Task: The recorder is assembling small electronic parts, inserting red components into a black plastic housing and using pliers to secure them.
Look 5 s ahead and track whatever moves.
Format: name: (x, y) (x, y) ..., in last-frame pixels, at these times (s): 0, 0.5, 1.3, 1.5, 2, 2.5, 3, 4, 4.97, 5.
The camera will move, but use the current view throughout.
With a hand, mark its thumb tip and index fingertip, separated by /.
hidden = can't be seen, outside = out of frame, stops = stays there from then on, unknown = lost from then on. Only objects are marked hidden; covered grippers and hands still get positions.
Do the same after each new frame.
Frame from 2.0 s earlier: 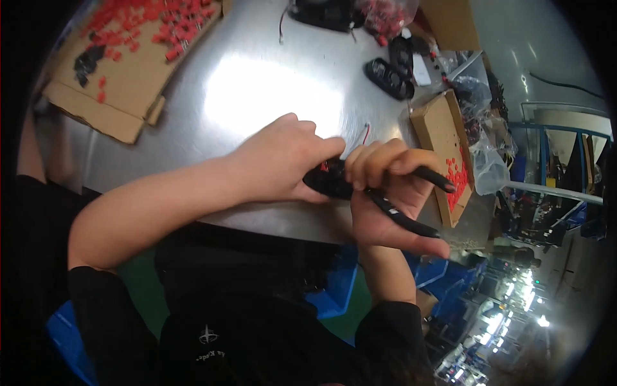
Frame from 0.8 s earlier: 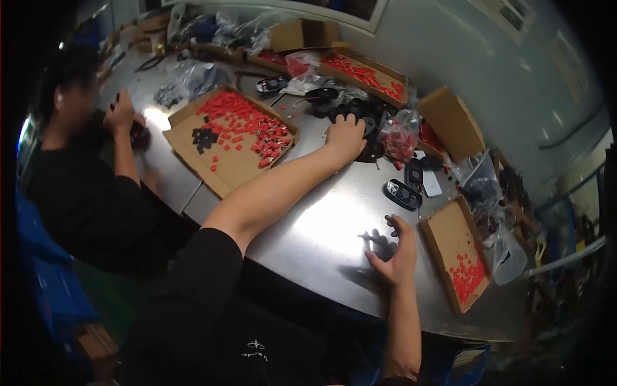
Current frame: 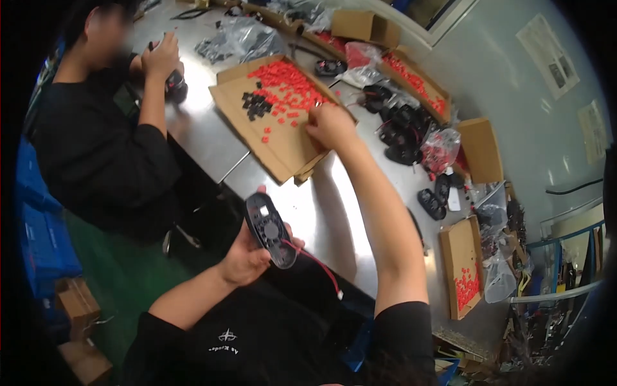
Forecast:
black oval fan housing: (270, 230) (293, 241) (390, 215) (383, 206) (380, 225) (369, 231) (359, 235) (364, 243) (379, 246) (380, 246)
red switch component with metal pins: hidden (345, 124) (402, 220) (399, 225) (394, 227) (371, 234) (363, 238) (368, 245) stops
left hand: (271, 258)/(269, 193) (293, 273)/(285, 180) (392, 226)/(400, 197) (391, 213)/(388, 199) (389, 217)/(385, 215) (371, 243)/(373, 214) (359, 245)/(369, 220) (361, 253)/(375, 230) (369, 260)/(378, 239) (370, 260)/(378, 239)
right hand: (311, 129)/(316, 124) (344, 128)/(349, 121) (399, 228)/(400, 209) (400, 231)/(403, 216) (392, 236)/(399, 229) (374, 243)/(380, 237) (363, 249)/(378, 223) (380, 248)/(380, 233) (308, 141)/(304, 132) (310, 142)/(308, 134)

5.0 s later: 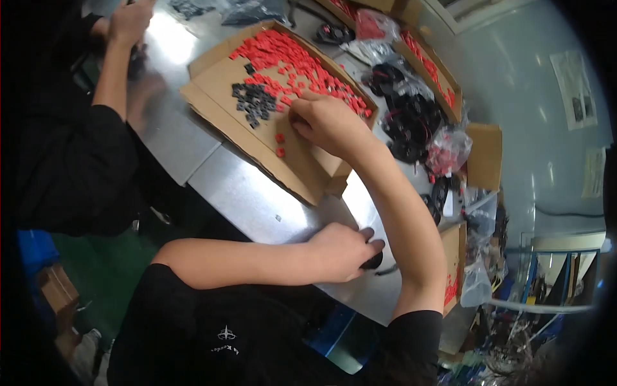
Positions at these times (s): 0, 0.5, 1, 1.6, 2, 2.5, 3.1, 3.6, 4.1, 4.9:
black oval fan housing: (371, 255) (360, 255) (358, 256) (357, 258) (354, 261) (351, 262) (351, 261) (351, 265) (346, 258) (350, 258)
red switch component with metal pins: (361, 258) (362, 259) (361, 259) (359, 261) (357, 264) (353, 265) (352, 264) (358, 272) (353, 263) (353, 263)
left hand: (359, 270)/(370, 246) (354, 267)/(371, 243) (350, 268)/(370, 242) (347, 270)/(366, 246) (345, 271)/(365, 248) (346, 272)/(363, 249) (336, 272)/(364, 247) (352, 278)/(374, 246) (347, 273)/(366, 240) (340, 271)/(362, 245)
right hand: (301, 126)/(299, 115) (383, 244)/(388, 237) (380, 248)/(384, 243) (353, 271)/(404, 218) (353, 269)/(397, 221) (361, 255)/(370, 241) (371, 268)/(375, 250) (357, 279)/(362, 263) (352, 274)/(353, 265) (384, 256)/(388, 237)

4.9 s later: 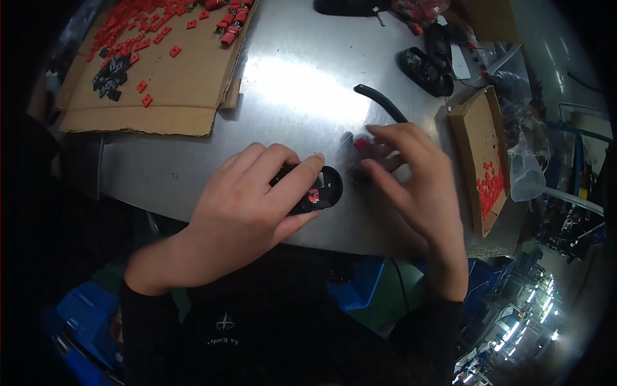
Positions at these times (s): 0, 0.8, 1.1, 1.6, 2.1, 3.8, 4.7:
black oval fan housing: (306, 189) (309, 187) (310, 187) (308, 189) (311, 194) (313, 191) (319, 194)
small red square clip: (361, 144) (355, 126) (357, 131) (317, 192) (319, 200) (321, 208) (354, 154)
left hand: (301, 212)/(315, 163) (303, 211)/(321, 161) (308, 210)/(323, 161) (306, 210)/(319, 165) (307, 215)/(327, 167) (307, 217)/(319, 179) (304, 222)/(325, 171)
right hand: (371, 167)/(367, 135) (358, 141)/(363, 120) (361, 138)/(365, 125) (329, 203)/(330, 194) (331, 210)/(329, 203) (334, 214)/(329, 205) (366, 167)/(360, 158)

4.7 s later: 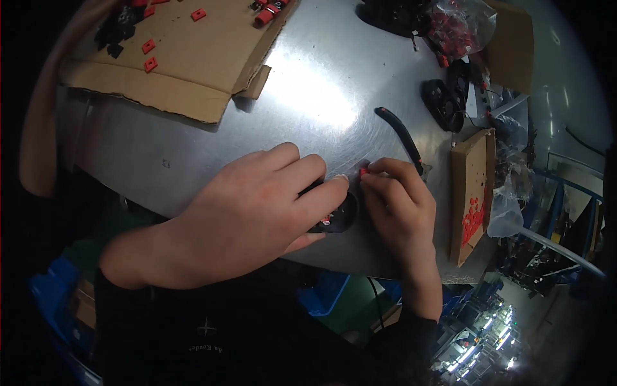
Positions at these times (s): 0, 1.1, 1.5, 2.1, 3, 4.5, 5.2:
black-handled cutting pliers: (409, 147) (409, 147) (409, 147) (402, 153) (375, 269) (390, 254) (415, 249)
black oval fan housing: (326, 209) (321, 203) (326, 203) (324, 204) (333, 205) (343, 212) (332, 210)
small red square clip: (363, 173) (330, 222) (330, 218) (329, 212) hidden hidden hidden
left hand: (303, 235)/(339, 188) (303, 236)/(339, 187) (306, 235)/(339, 186) (314, 225)/(334, 185) (317, 217)/(334, 185) (322, 219)/(335, 189) (314, 224)/(343, 185)
right hand: (370, 187)/(369, 177) (342, 235)/(336, 222) (346, 241)/(337, 222) (383, 163)/(417, 115) (412, 383)/(473, 176) (497, 333)/(409, 218) (523, 268)/(411, 270)

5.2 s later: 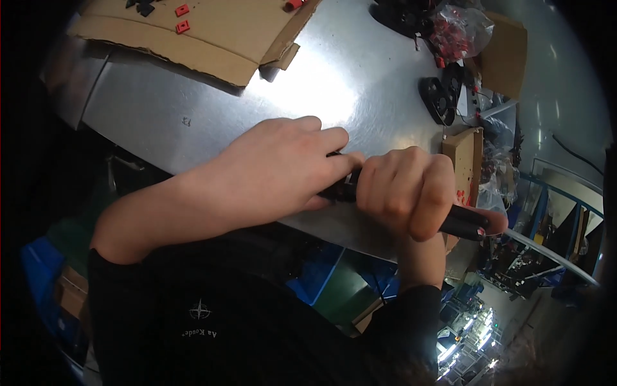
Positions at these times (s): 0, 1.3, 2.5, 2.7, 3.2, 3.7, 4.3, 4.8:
black-handled cutting pliers: (424, 207) (417, 236) (388, 221) (444, 246) (425, 200) (427, 192) (411, 195) (408, 193)
black oval fan housing: (339, 183) (342, 185) (366, 162) (350, 182) (344, 170) (343, 180) (343, 182) (349, 181)
red switch component with metal pins: hidden hidden (352, 151) (339, 165) (334, 154) (340, 165) hidden hidden
small red square clip: hidden hidden (352, 151) (339, 165) (334, 154) (340, 165) hidden hidden
left hand: (321, 197)/(351, 161) (324, 199)/(355, 161) (345, 191)/(369, 135) (317, 196)/(367, 149) (334, 196)/(347, 142) (341, 211)/(332, 161) stops
right hand: (516, 227)/(419, 232) (454, 331)/(411, 215) (367, 214)/(379, 177) (485, 274)/(448, 185) (471, 246)/(459, 157) (488, 288)/(472, 133) (469, 300)/(449, 139) (468, 308)/(446, 140)

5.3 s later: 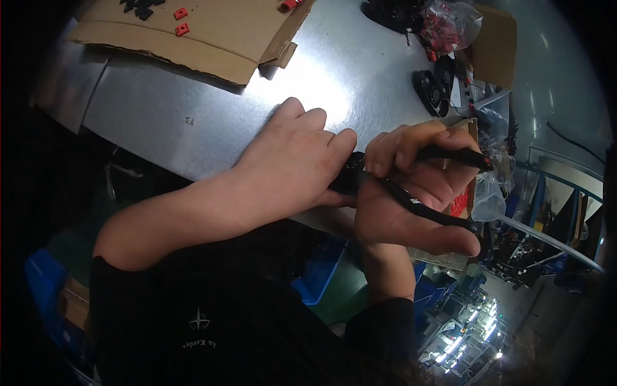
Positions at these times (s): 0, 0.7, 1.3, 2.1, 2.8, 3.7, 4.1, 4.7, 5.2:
black-handled cutting pliers: (403, 179) (420, 172) (423, 168) (427, 200) (407, 204) (415, 193) (404, 205) (423, 209) (403, 141)
black oval fan housing: (348, 174) (344, 182) (344, 188) (349, 184) (346, 182) (344, 183) (340, 181) (352, 178) outside
red switch component with metal pins: hidden hidden hidden (335, 172) (336, 171) hidden hidden (339, 167) outside
small red square clip: hidden hidden hidden (335, 172) (336, 171) hidden hidden (339, 167) outside
left hand: (343, 200)/(333, 153) (332, 202)/(333, 160) (331, 208)/(336, 165) (335, 209)/(330, 161) (339, 206)/(327, 163) (333, 198)/(338, 162) (334, 199)/(337, 161) (339, 196)/(337, 161) outside
right hand: (474, 283)/(439, 133) (505, 193)/(434, 173) (503, 176)/(425, 191) (485, 282)/(471, 197) (448, 302)/(442, 208) (475, 289)/(429, 170) (439, 302)/(420, 191) (464, 306)/(461, 214) (382, 146)/(412, 114)

